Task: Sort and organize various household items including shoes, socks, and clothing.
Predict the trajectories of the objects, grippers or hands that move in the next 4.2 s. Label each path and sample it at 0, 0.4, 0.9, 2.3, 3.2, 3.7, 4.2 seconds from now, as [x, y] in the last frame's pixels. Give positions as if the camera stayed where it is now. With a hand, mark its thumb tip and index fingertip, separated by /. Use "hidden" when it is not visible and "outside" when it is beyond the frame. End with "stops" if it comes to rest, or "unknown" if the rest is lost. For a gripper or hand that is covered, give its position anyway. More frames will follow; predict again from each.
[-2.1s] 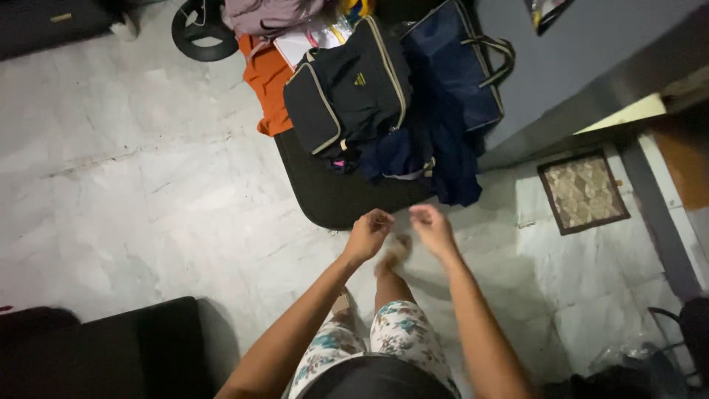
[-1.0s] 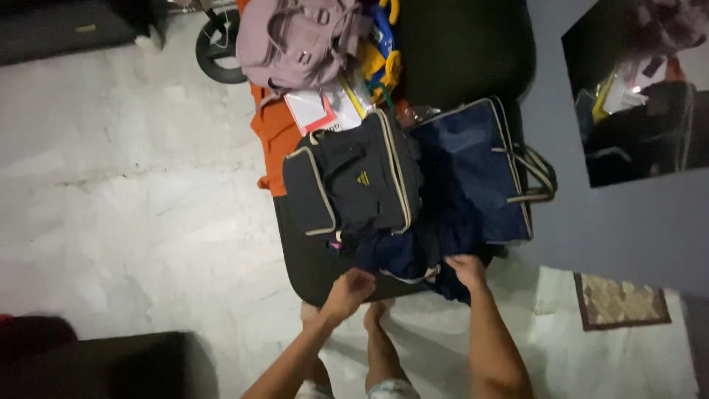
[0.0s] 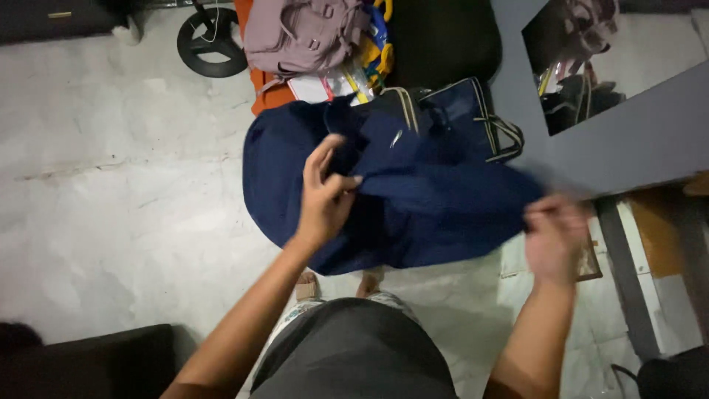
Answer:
navy blue shorts: [382, 199] [346, 195] [330, 214] [196, 290] [184, 248] [185, 300] [223, 301]
left hand: [355, 178]/[357, 173] [353, 246]/[358, 237] [319, 208]/[284, 209] [155, 269]/[150, 261] [138, 311]/[141, 299] [135, 258]/[128, 265] [253, 331]/[280, 305]
right hand: [531, 212]/[533, 211] [390, 241]/[400, 215] [383, 267]/[355, 257] [271, 288]/[284, 244] [270, 236]/[277, 226] [207, 211]/[199, 202] [308, 311]/[307, 286]

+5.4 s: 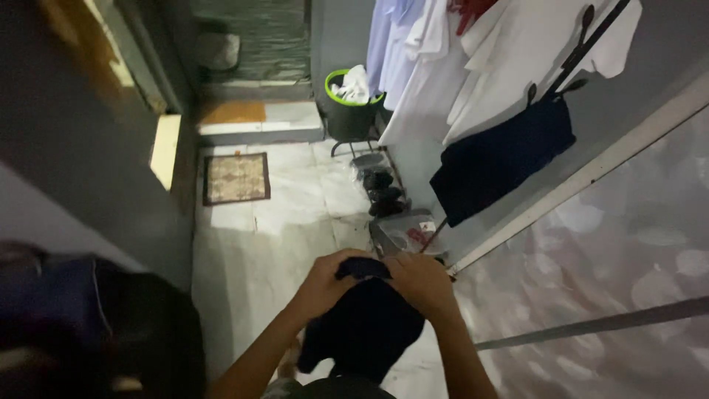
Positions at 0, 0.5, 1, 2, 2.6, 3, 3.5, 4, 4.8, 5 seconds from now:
navy blue shorts: [361, 319] [388, 218] [458, 180] [432, 139] [425, 116] [448, 115] [462, 162] [462, 138] [462, 127] [462, 131]
red clip hanger: hidden hidden outside outside [532, 10] [539, 14] [550, 12] outside outside [533, 5]
left hand: [354, 277]/[366, 256] [415, 198]/[424, 192] [478, 145]/[485, 130] [449, 118]/[446, 121] [447, 92]/[452, 94] [488, 98]/[493, 105] [521, 169]/[530, 167] [514, 147]/[529, 151] [524, 124]/[543, 121] [518, 124]/[533, 123]
right hand: [382, 273]/[387, 260] [430, 205]/[451, 191] [500, 155]/[517, 158] [479, 31]/[493, 29] [527, 45]/[533, 31] [481, 66]/[507, 63] [505, 68]/[516, 67] [510, 41]/[524, 37] [517, 59]/[525, 56] [519, 67]/[532, 56]

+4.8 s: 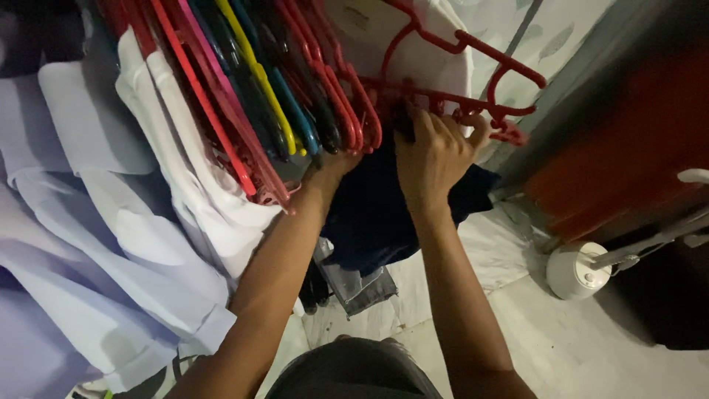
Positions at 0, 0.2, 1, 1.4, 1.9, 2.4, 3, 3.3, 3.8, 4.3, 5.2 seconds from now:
navy blue shorts: [374, 208] [376, 209] [380, 184] [359, 190] [347, 195] [347, 195] hidden hidden hidden hidden hidden
red clip hanger: [443, 69] [436, 78] [427, 134] [427, 134] [427, 134] hidden hidden hidden hidden hidden hidden
left hand: [359, 129]/[375, 110] [350, 135]/[370, 121] [377, 214]/[352, 195] [380, 256]/[342, 228] [371, 267]/[338, 240] [519, 343]/[526, 325] outside outside outside outside outside
right hand: [400, 123]/[411, 113] [402, 124]/[408, 104] [434, 192]/[450, 192] [403, 233]/[436, 200] [400, 263]/[406, 245] [542, 354]/[547, 341] outside outside outside outside outside

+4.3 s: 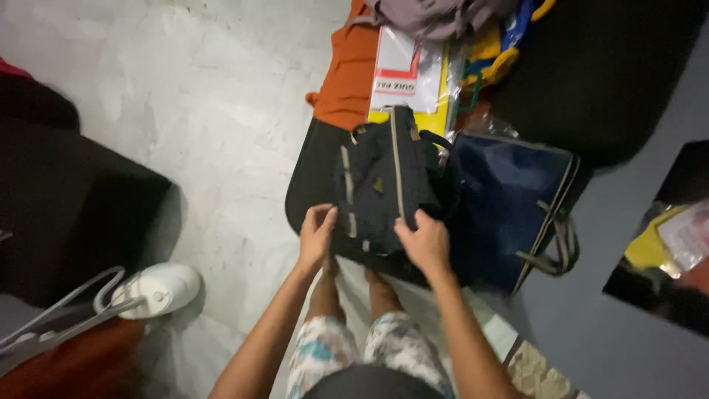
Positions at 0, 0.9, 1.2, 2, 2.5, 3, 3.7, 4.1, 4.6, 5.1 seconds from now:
black backpack with beige trim: [390, 183] [395, 153] [374, 148] [382, 153] [386, 166] [380, 184] [360, 185] [339, 167] [348, 173] [355, 170]
navy tote bag with striped handles: [510, 208] [510, 208] [510, 208] [510, 208] [510, 208] [510, 208] [456, 181] [408, 203] [426, 208] [439, 205]
small pink and dark cloth item: [361, 220] [386, 257] [390, 256] [402, 252] [395, 248] hidden hidden hidden hidden hidden
crumpled white plastic bag: hidden hidden hidden hidden hidden hidden [509, 216] [509, 216] [501, 217] [476, 212]
striped garment in clear plastic bag: [490, 124] [490, 124] [490, 124] [490, 124] [490, 124] [490, 124] [490, 124] [490, 124] [490, 124] [493, 159]
left hand: [335, 208]/[333, 205] [378, 153]/[370, 162] [345, 143]/[346, 146] [364, 164]/[360, 169] [369, 194]/[367, 198] [362, 209]/[360, 204] [331, 218]/[327, 206] [351, 225]/[340, 211] [362, 240]/[340, 211] [376, 239]/[354, 211]
right hand: [396, 221]/[414, 229] [394, 264]/[391, 263] [383, 247]/[387, 239] [382, 261]/[388, 262] [373, 241]/[379, 233] [397, 247]/[398, 237] [426, 214]/[425, 215] [347, 200]/[349, 204] [496, 227]/[520, 216] [492, 190]/[506, 168]

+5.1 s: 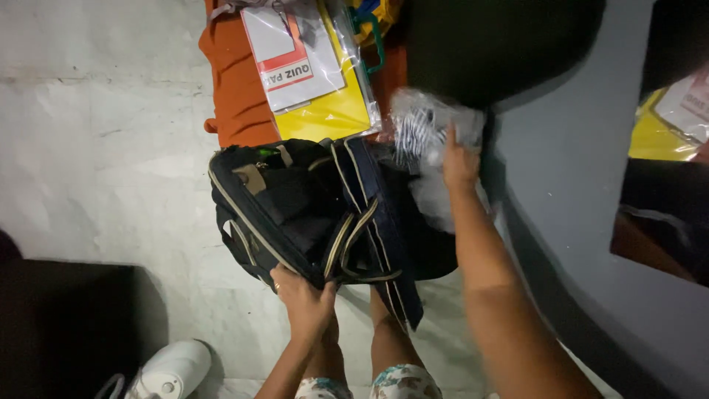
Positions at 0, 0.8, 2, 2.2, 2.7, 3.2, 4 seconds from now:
black backpack with beige trim: [282, 208] [343, 201] [335, 228] [335, 228] [335, 228] [335, 228] hidden
navy tote bag with striped handles: [379, 227] [409, 219] outside outside outside outside hidden
crumpled white plastic bag: [436, 199] [472, 307] [535, 328] [492, 344] outside outside outside
striped garment in clear plastic bag: [432, 131] [518, 199] [433, 167] [433, 178] [431, 182] [431, 182] hidden
left hand: [332, 285]/[292, 264] [392, 250]/[369, 227] [374, 208]/[343, 200] [402, 256]/[380, 224] [404, 361]/[418, 308] outside outside
right hand: [450, 160]/[455, 130] [537, 250]/[566, 224] [579, 270]/[590, 249] [538, 279]/[542, 255] [437, 396]/[462, 357] outside outside

